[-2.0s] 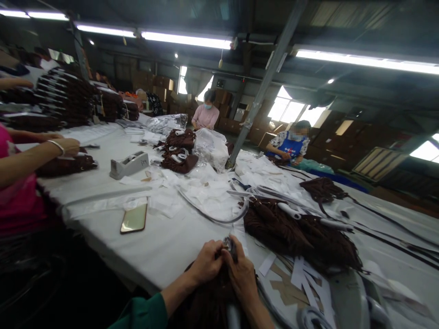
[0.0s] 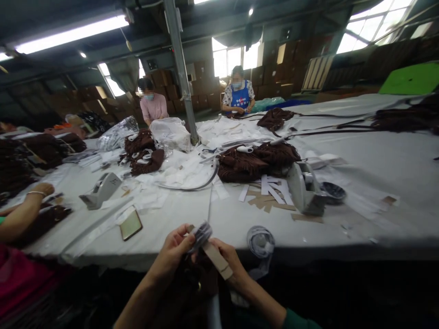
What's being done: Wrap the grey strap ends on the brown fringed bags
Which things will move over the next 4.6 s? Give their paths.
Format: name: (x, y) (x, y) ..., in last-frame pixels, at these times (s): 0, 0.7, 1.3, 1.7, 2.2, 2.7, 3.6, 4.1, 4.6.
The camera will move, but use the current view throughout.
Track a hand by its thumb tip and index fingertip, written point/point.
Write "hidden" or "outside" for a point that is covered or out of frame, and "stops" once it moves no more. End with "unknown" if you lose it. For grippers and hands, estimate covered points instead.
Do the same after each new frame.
brown fringed bag: (192, 294) (189, 324) (196, 323) (194, 322) (188, 324) (190, 323) (188, 324) stops
coiled grey strap end: (200, 237) (221, 282) (215, 267) (216, 271) (217, 274) (214, 268) (220, 275) (220, 277) (215, 275)
brown cardboard strip: (217, 260) (233, 309) (220, 286) (219, 288) (216, 303) (219, 297) (224, 295) (221, 290) (219, 302)
left hand: (196, 233)/(197, 239) (229, 281)/(223, 284) (213, 261)/(211, 272) (212, 264)/(209, 276) (210, 265)/(205, 278) (208, 262)/(204, 275) (217, 276)/(215, 291) (218, 282)/(216, 300) (208, 278)/(203, 291)
right hand: (211, 242)/(203, 250) (226, 269)/(225, 274) (232, 269)/(224, 262) (217, 291)/(224, 304) (215, 293)/(221, 311) (214, 276)/(211, 285) (218, 283)/(215, 298) (218, 287)/(216, 299) (221, 291)/(211, 302)

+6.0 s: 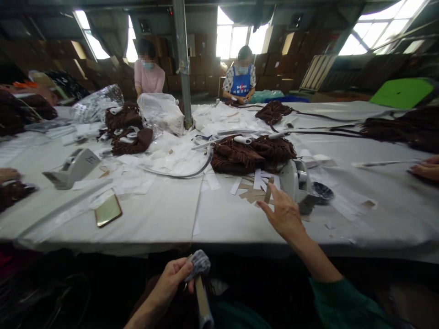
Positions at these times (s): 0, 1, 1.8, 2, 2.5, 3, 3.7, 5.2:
brown fringed bag: (177, 306) (170, 317) (170, 314) (169, 313) (168, 317) (163, 319) (162, 326) outside
coiled grey strap end: (199, 263) (200, 270) (192, 273) (194, 272) (198, 274) (194, 276) (195, 281) (192, 281)
brown cardboard strip: (202, 294) (204, 298) (190, 259) hidden hidden hidden hidden hidden
left hand: (194, 260)/(197, 276) (198, 265)/(200, 275) (197, 266)/(195, 274) (197, 268)/(193, 274) (201, 268)/(195, 278) (195, 262)/(192, 282) (191, 260)/(191, 281) (194, 288)/(195, 290)
right hand: (258, 200)/(265, 187) (196, 275)/(195, 268) (201, 275)/(196, 280) (204, 271)/(201, 277) (200, 270)/(203, 278) (199, 277)/(191, 267) (197, 286)/(193, 281) (201, 276)/(196, 285)

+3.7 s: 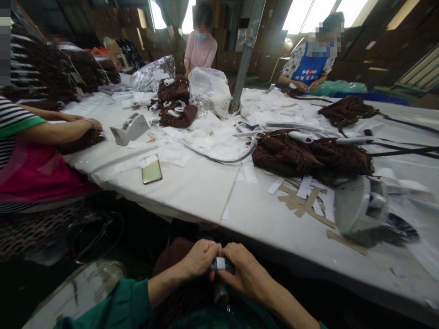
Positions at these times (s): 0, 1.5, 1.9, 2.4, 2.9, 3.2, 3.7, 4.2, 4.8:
brown fringed bag: (187, 288) (187, 292) (189, 291) (190, 290) (192, 289) (187, 293) (173, 276) (201, 217) (203, 191)
coiled grey strap end: (220, 264) (218, 264) (214, 268) (212, 244) (216, 252) (206, 262) (161, 237) (186, 149) (212, 163)
left hand: (220, 244)/(217, 263) (219, 270)/(219, 272) (213, 265)/(215, 269) (206, 240)/(204, 247) (205, 247)/(207, 252) (194, 255)/(195, 261) (132, 239)/(146, 222) (174, 151)/(179, 157) (208, 163)/(203, 176)
right hand: (221, 269)/(218, 263) (229, 263)/(223, 269) (226, 273)/(216, 270) (234, 273)/(234, 249) (219, 263)/(219, 245) (216, 248)/(212, 244) (204, 250)/(203, 256) (284, 193)/(286, 202) (285, 225)/(277, 215)

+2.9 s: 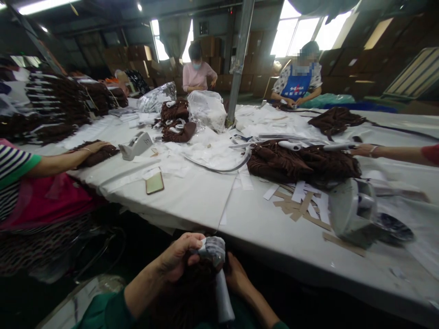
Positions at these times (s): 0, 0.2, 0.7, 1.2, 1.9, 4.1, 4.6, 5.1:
brown fringed bag: (192, 294) (187, 297) (173, 277) (196, 214) (201, 196) stops
coiled grey strap end: (212, 249) (202, 257) (163, 230) (183, 158) (207, 171) (233, 179) (243, 178) (241, 180)
left hand: (202, 245)/(203, 250) (191, 251)/(193, 257) (140, 229)/(150, 218) (173, 160)/(178, 164) (204, 171)/(200, 183) (232, 179)/(232, 185) (244, 185)/(244, 185) (242, 185)/(244, 184)
right hand: (219, 271)/(219, 253) (216, 255)/(212, 252) (203, 254)/(203, 262) (268, 193)/(272, 202) (279, 227)/(271, 218) unknown

